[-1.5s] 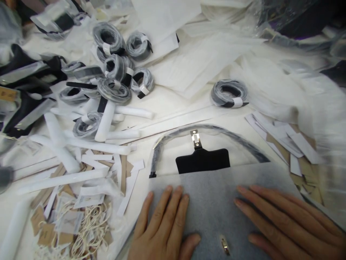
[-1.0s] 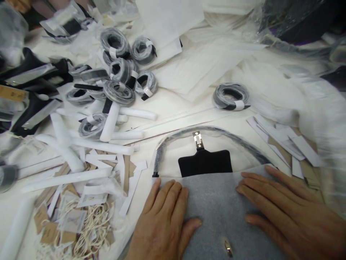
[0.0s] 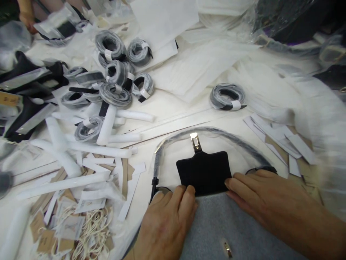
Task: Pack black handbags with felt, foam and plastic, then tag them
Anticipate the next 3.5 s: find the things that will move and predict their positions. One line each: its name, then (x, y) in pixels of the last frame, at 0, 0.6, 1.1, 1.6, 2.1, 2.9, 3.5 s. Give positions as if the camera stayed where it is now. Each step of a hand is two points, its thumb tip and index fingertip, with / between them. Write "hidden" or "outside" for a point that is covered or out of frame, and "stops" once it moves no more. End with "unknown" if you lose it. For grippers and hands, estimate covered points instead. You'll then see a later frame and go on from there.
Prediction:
black handbag: (216, 220) (219, 231) (232, 249) outside outside (222, 250) (220, 243)
thin translucent felt sheet: (219, 227) (223, 240) outside outside outside outside outside
left hand: (191, 202)/(194, 189) outside/(226, 230) outside/(233, 245) outside/(235, 255) outside outside outside
right hand: (240, 188)/(230, 192) (241, 257)/(223, 209) (224, 186)/(211, 164) outside/(222, 247) (249, 255)/(222, 244) (247, 243)/(219, 229) (234, 237)/(214, 218)

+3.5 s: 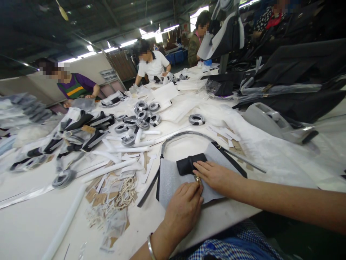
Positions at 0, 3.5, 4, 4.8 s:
left hand: (201, 199)/(204, 186) (200, 192)/(202, 182) (199, 202)/(202, 184) (197, 206)/(202, 192)
right hand: (203, 177)/(193, 171) (185, 128)/(181, 122) (212, 186)/(192, 177) (210, 191)/(193, 182)

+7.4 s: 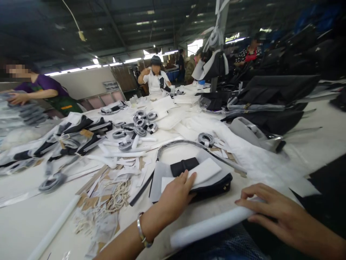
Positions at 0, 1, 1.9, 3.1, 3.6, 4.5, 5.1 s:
black handbag: (189, 178) (190, 181) (188, 183) (176, 172) (175, 172) (173, 165) (178, 174)
thin translucent felt sheet: (181, 181) (186, 186) (186, 186) (165, 174) (164, 175) (160, 170) (172, 177)
white rectangular foam pad: (192, 178) (188, 181) (188, 182) (165, 173) (165, 172) (159, 169) (173, 173)
white foam tube: (214, 225) hidden (215, 192) (193, 171) (193, 172) (188, 164) (203, 180)
clear plastic strip: hidden hidden hidden (261, 171) (260, 170) (204, 212) (210, 206)
left hand: (191, 195)/(194, 174) (195, 191)/(198, 177) (195, 191)/(208, 179) (174, 180)/(178, 160) (173, 182)/(178, 162) (172, 178)/(171, 156) (177, 183)/(189, 169)
right hand: (251, 214)/(236, 201) (220, 186)/(211, 180) (227, 187)/(220, 179) (243, 155)/(239, 158) (238, 155)/(233, 154) (191, 191)/(187, 177) unknown

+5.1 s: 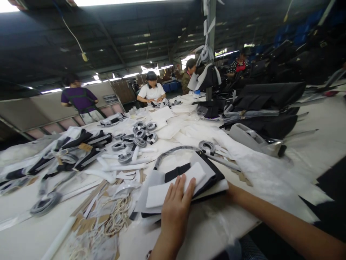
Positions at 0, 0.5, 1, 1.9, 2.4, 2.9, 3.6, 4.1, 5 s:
black handbag: (181, 186) (178, 193) (182, 198) (180, 198) (179, 201) (179, 201) (177, 200) (178, 200) (180, 198)
thin translucent felt sheet: (176, 189) (174, 197) (182, 203) (180, 203) (180, 206) (179, 206) (176, 205) (177, 205) (179, 204)
white rectangular foam pad: (176, 186) (174, 194) (183, 206) (182, 203) (182, 202) (181, 203) (179, 203) (179, 201) (183, 201)
white foam tube: (208, 191) (208, 199) hidden hidden hidden hidden hidden hidden hidden
clear plastic strip: (219, 221) (224, 216) (175, 158) (195, 163) (208, 194) (221, 218) (208, 197) (205, 197) (213, 209)
left hand: (181, 196)/(193, 180) (187, 201)/(196, 186) (198, 204)/(203, 195) (199, 209)/(202, 193) (195, 209)/(196, 194) (199, 211)/(202, 193) (198, 210)/(201, 192) (201, 217)/(201, 191) (206, 202)/(204, 190)

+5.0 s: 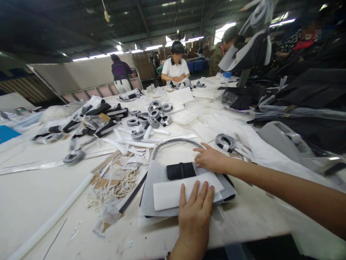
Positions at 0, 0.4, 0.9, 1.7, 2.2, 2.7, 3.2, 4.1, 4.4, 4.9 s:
clear plastic strip: (217, 206) (217, 205) (220, 212) (229, 241) (232, 251) (221, 227) (224, 225) (224, 227) (225, 230) (227, 231)
right hand: (196, 166)/(197, 167) (197, 162)/(192, 163) (200, 167)/(202, 170) (245, 256)/(227, 243) outside (228, 229)/(222, 226) (231, 228)/(226, 209) (239, 244)/(222, 225) (241, 246)/(222, 232) (247, 246)/(223, 236)

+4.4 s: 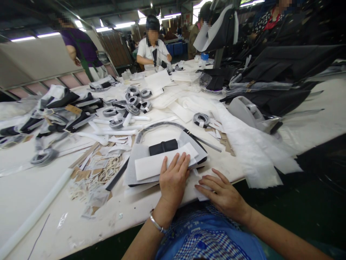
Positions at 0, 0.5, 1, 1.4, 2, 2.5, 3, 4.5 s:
thin translucent felt sheet: (166, 164) (166, 164) (166, 163) (165, 163) (163, 164) (163, 164) (163, 165) (159, 165)
clear plastic strip: (199, 185) (199, 185) (193, 172) (193, 173) (190, 159) (187, 160) (193, 177) (187, 152)
left hand: (188, 167)/(191, 156) (187, 167)/(190, 156) (188, 168)/(190, 157) (188, 167)/(190, 156) (184, 169)/(187, 162) (183, 168)/(186, 164) (184, 169)/(186, 165) (183, 175)/(190, 164)
right hand: (210, 192)/(196, 187) (213, 191)/(196, 189) (201, 171)/(192, 172) (207, 182)/(196, 180) (187, 156)/(187, 158) (193, 159)/(189, 160) (207, 195)/(198, 192) (186, 154)/(186, 151)

